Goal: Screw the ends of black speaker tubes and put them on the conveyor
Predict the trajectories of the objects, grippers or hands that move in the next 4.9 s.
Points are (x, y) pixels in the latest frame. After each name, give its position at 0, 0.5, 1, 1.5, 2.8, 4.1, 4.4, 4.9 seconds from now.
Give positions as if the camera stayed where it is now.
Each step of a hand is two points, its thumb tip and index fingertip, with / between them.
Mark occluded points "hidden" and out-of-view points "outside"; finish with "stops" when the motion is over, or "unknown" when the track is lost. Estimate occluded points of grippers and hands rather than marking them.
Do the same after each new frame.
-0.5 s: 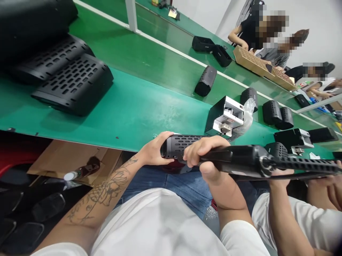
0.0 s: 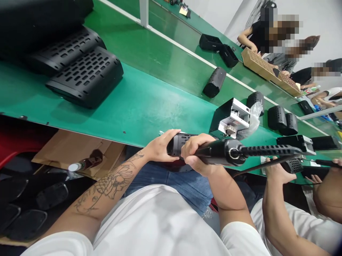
black electric screwdriver: hidden (213, 156) (271, 124) (272, 126) (262, 153) (286, 160) (250, 147) (241, 148)
black perforated speaker tube: (184, 145) (191, 144) (194, 149) (190, 139) stops
left hand: (178, 158)/(181, 131) (180, 158)/(175, 136) (184, 170)/(210, 174) (193, 152)/(199, 131) (192, 152)/(200, 132) (175, 152)/(178, 124) stops

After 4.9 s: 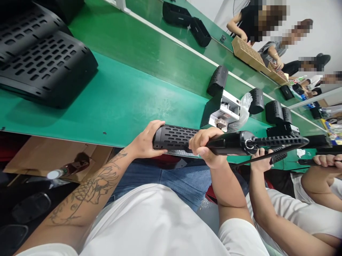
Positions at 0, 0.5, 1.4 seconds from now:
black electric screwdriver: (227, 144) (259, 127) (266, 135)
left hand: (165, 149)/(166, 123) (166, 150)/(166, 125) (151, 137)/(152, 124)
right hand: (194, 153)/(200, 148) (247, 117)/(242, 120) (273, 126)/(261, 131)

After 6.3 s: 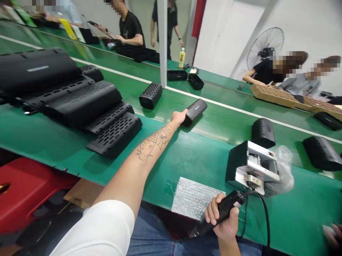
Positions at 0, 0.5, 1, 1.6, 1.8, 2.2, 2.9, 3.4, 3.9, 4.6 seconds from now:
black electric screwdriver: hidden (220, 206) (243, 228) (312, 194) (325, 206) outside outside (327, 201) outside outside
black perforated speaker tube: (151, 95) (153, 94) (181, 138) (202, 201) (202, 201) (200, 201) (203, 201) (204, 203) stops
left hand: (185, 109)/(181, 112) (159, 103)/(141, 97) (169, 156)/(158, 136) (180, 211)/(182, 174) (180, 212)/(181, 175) (181, 211)/(181, 176) (182, 214)/(183, 177) (183, 213)/(184, 180) (184, 214)/(185, 180) (185, 217)/(186, 180)

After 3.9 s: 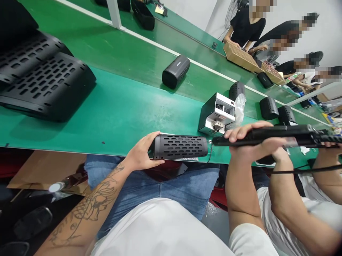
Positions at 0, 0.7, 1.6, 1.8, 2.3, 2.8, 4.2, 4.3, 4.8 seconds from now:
black electric screwdriver: (262, 137) (225, 159) (247, 117) (247, 121) (205, 155) (190, 152) (269, 144) (261, 151) (242, 148)
black perforated speaker tube: (179, 146) (178, 147) (179, 147) (179, 147) (176, 148) (171, 148) (177, 141) stops
left hand: (163, 159)/(160, 132) (164, 161)/(161, 132) (163, 160)/(160, 133) (163, 160)/(160, 133) (164, 160)/(161, 133) (165, 160)/(162, 134) (182, 154)/(188, 131) stops
right hand: (282, 137)/(251, 127) (215, 178)/(203, 159) (257, 106)/(243, 112) (259, 112)/(243, 115) (191, 204)/(169, 154) (161, 187)/(167, 156) (287, 149)/(252, 136) (275, 162)/(244, 144) (241, 155)/(225, 147)

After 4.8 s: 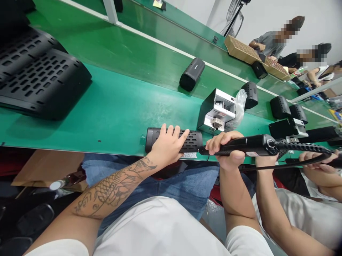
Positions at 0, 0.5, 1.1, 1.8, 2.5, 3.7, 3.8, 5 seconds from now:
black electric screwdriver: (240, 146) (239, 147) (259, 123) (257, 142) (213, 142) (258, 123) (250, 142) (200, 145)
black perforated speaker tube: (174, 140) (174, 140) (175, 141) (174, 143) (170, 143) (174, 142) (173, 143) (166, 140)
left hand: (180, 152)/(186, 130) (180, 152)/(187, 130) (183, 152)/(187, 131) (158, 154)/(154, 125) (161, 155)/(153, 124) (161, 157)/(155, 128) (161, 157)/(155, 128) (160, 153)/(152, 127)
right hand: (238, 155)/(223, 145) (234, 157)/(221, 148) (268, 115)/(250, 114) (275, 147)/(238, 134) (196, 160)/(190, 148) (265, 114)/(246, 115) (262, 155)/(232, 134) (183, 182)/(172, 146)

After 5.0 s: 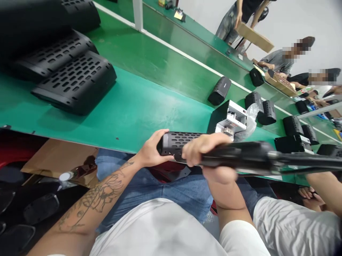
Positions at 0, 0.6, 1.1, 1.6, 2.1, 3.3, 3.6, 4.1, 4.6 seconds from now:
black electric screwdriver: (235, 156) (265, 126) (265, 128) (273, 140) (316, 186) (268, 178) (266, 179) (265, 176) (267, 128)
black perforated speaker tube: (182, 144) (186, 67) (196, 78) stops
black perforated speaker tube: (76, 82) (76, 82) (76, 82) (99, 81) (185, 150) (187, 151) stops
left hand: (173, 156)/(168, 130) (174, 63)/(167, 67) (163, 70)/(146, 65) (124, 96)/(101, 72) (178, 158)/(194, 150) (179, 158)/(197, 150) (178, 159)/(197, 151) (178, 159)/(196, 150) (179, 158)/(190, 142)
right hand: (222, 187)/(202, 153) (265, 116)/(254, 122) (273, 121)/(259, 124) (280, 133)/(262, 132) (334, 214)/(289, 172) (251, 185)/(243, 174) (248, 188)/(239, 172) (259, 184)/(243, 172) (271, 118)/(256, 124)

